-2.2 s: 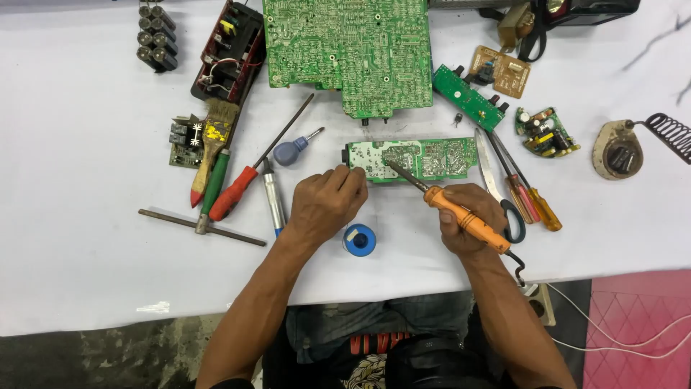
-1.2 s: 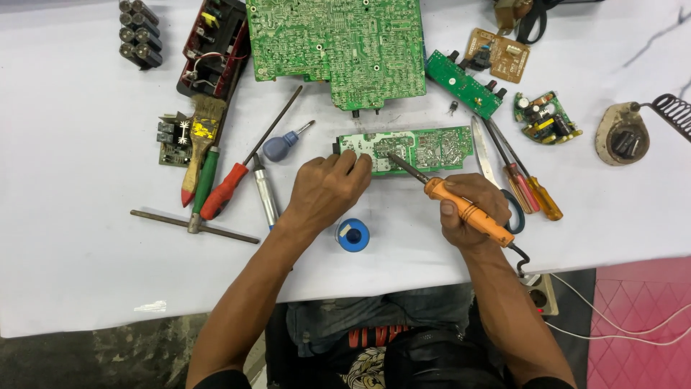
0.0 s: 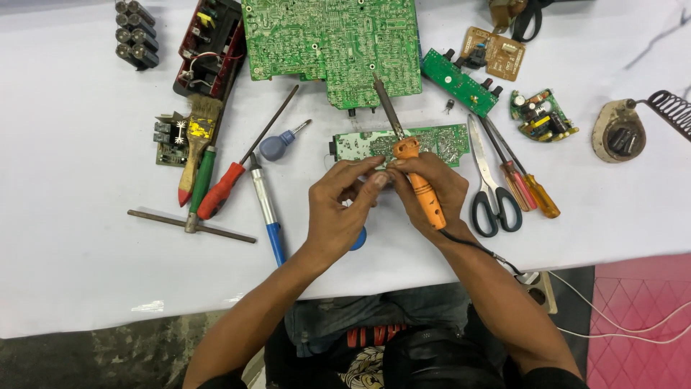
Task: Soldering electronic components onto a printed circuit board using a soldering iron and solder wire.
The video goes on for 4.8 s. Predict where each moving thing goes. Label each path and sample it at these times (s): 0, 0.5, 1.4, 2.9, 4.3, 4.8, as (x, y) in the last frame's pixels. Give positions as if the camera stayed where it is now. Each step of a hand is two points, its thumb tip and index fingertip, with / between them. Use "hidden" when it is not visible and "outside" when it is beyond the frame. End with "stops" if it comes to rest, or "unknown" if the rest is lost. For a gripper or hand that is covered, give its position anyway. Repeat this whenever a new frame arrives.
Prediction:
orange soldering iron: (416, 171) (462, 182) (446, 199) (449, 196) (445, 203) (442, 209)
thin solder wire: (383, 169) (347, 160) (352, 159) (354, 148) stops
left hand: (381, 176)/(380, 160) (365, 162)/(366, 158) (368, 164)/(369, 161) (369, 155)/(371, 154) stops
right hand: (389, 170)/(395, 164) (451, 192)/(454, 160) (437, 193)/(430, 174) (441, 191)/(437, 171) (433, 198)/(428, 177) (431, 204)/(425, 184)

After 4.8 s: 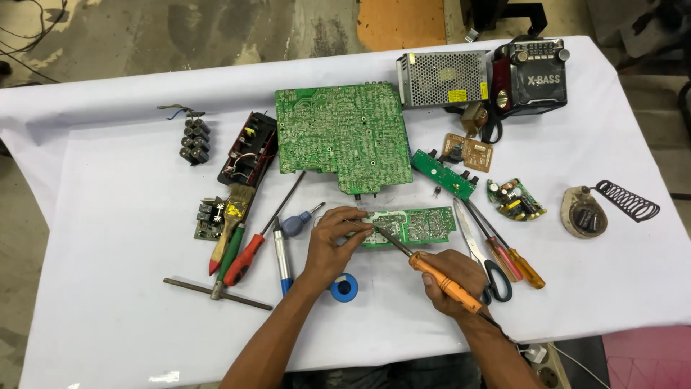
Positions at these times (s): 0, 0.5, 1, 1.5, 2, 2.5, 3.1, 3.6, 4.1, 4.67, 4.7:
orange soldering iron: (434, 274) (433, 274) (436, 272) (438, 269) (444, 273) (444, 271) (446, 274) (448, 276) (450, 272) stops
right hand: (424, 270)/(418, 253) (423, 270)/(417, 254) (427, 268)/(427, 261) (430, 263)/(431, 258) (438, 269)/(437, 264) (437, 267)/(436, 262) (442, 271)/(442, 263) (445, 272)/(445, 264) (447, 268)/(446, 260) stops

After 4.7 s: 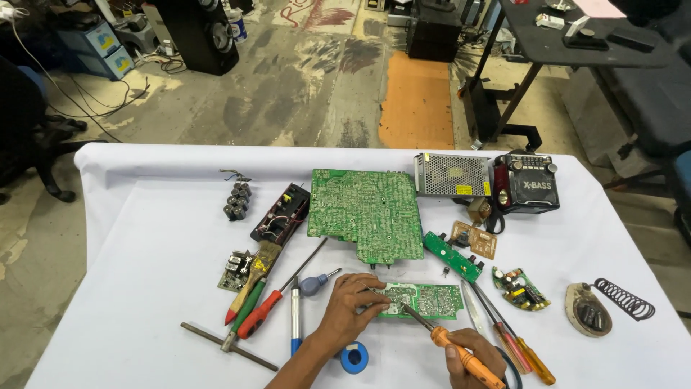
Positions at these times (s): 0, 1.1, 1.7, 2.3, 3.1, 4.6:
orange soldering iron: (455, 348) (455, 354) (455, 353) (456, 356) (439, 308) (453, 341)
right hand: (453, 342)/(451, 337) (451, 348)/(453, 341) (451, 350)/(452, 343) (453, 352)/(452, 345) (421, 316)/(424, 295) (444, 342)/(444, 328)

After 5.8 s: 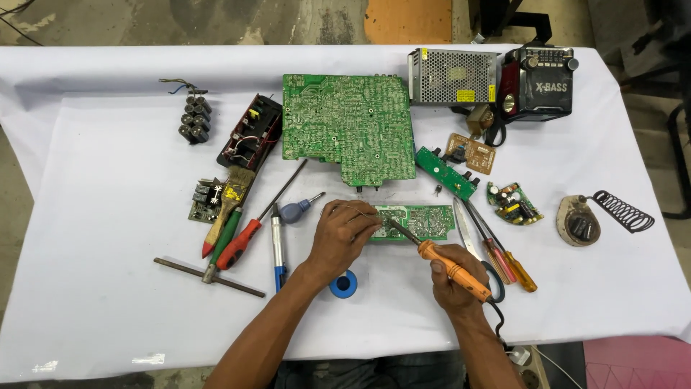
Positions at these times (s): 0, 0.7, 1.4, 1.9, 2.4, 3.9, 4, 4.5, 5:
orange soldering iron: (443, 261) (445, 267) (444, 264) (445, 265) (456, 233) (442, 249) (445, 250) (448, 255) (448, 257)
thin solder wire: (368, 215) (367, 214) (362, 213) (358, 199) (366, 209) stops
right hand: (436, 258)/(434, 249) (439, 260)/(438, 253) (438, 262)/(437, 254) (440, 261)/(437, 253) (439, 234)/(441, 227) (436, 253)/(437, 239) (439, 251)/(440, 239) (448, 256)/(445, 246) (449, 257)/(445, 249)

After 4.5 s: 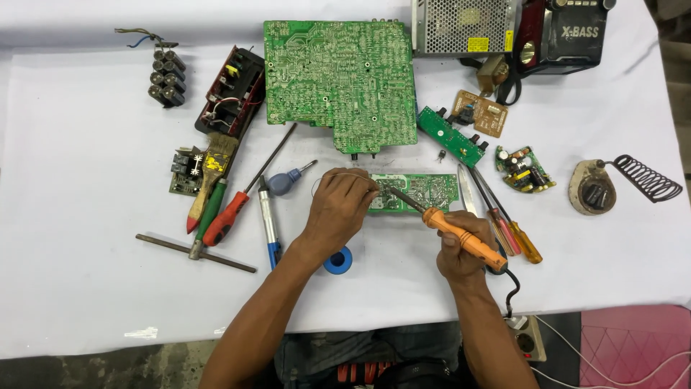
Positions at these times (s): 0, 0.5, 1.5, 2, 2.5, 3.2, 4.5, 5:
right hand: (451, 232)/(448, 220) (452, 233)/(448, 223) (448, 232)/(446, 222) (446, 232)/(445, 222) (448, 231)/(448, 223) (431, 235)/(433, 224) (436, 230)/(438, 219) (438, 230)/(440, 221)

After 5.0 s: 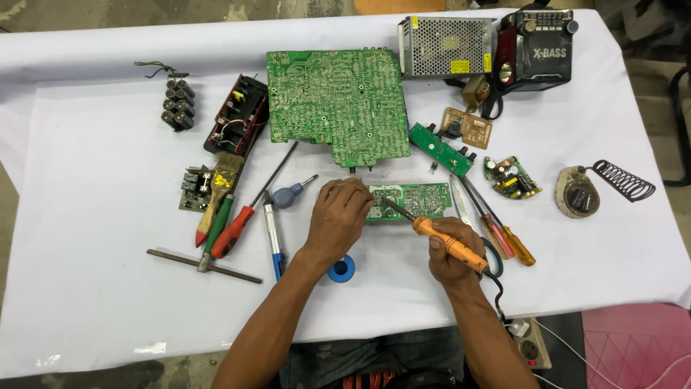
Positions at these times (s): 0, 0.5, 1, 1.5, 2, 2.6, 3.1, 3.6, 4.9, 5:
orange soldering iron: (438, 237) (438, 238) (440, 238) (440, 238) (442, 224) (413, 212) (435, 213) (450, 234) (443, 234) (442, 232)
thin solder wire: (355, 188) (356, 189) (360, 187) (355, 188) (360, 189) (369, 211) (352, 191) stops
left hand: (373, 199)/(371, 198) (374, 200)/(372, 198) (376, 199)/(374, 196) (374, 199)/(371, 197) (376, 202)/(373, 201) (383, 210)/(382, 213) (370, 199)/(369, 200) stops
right hand: (433, 237)/(434, 229) (432, 237)/(432, 229) (434, 238)/(436, 230) (433, 237)/(433, 228) (435, 234)/(445, 215) (396, 208)/(392, 213) (416, 218)/(419, 204) (449, 239)/(443, 223) (441, 233)/(435, 222) (439, 231)/(433, 222)

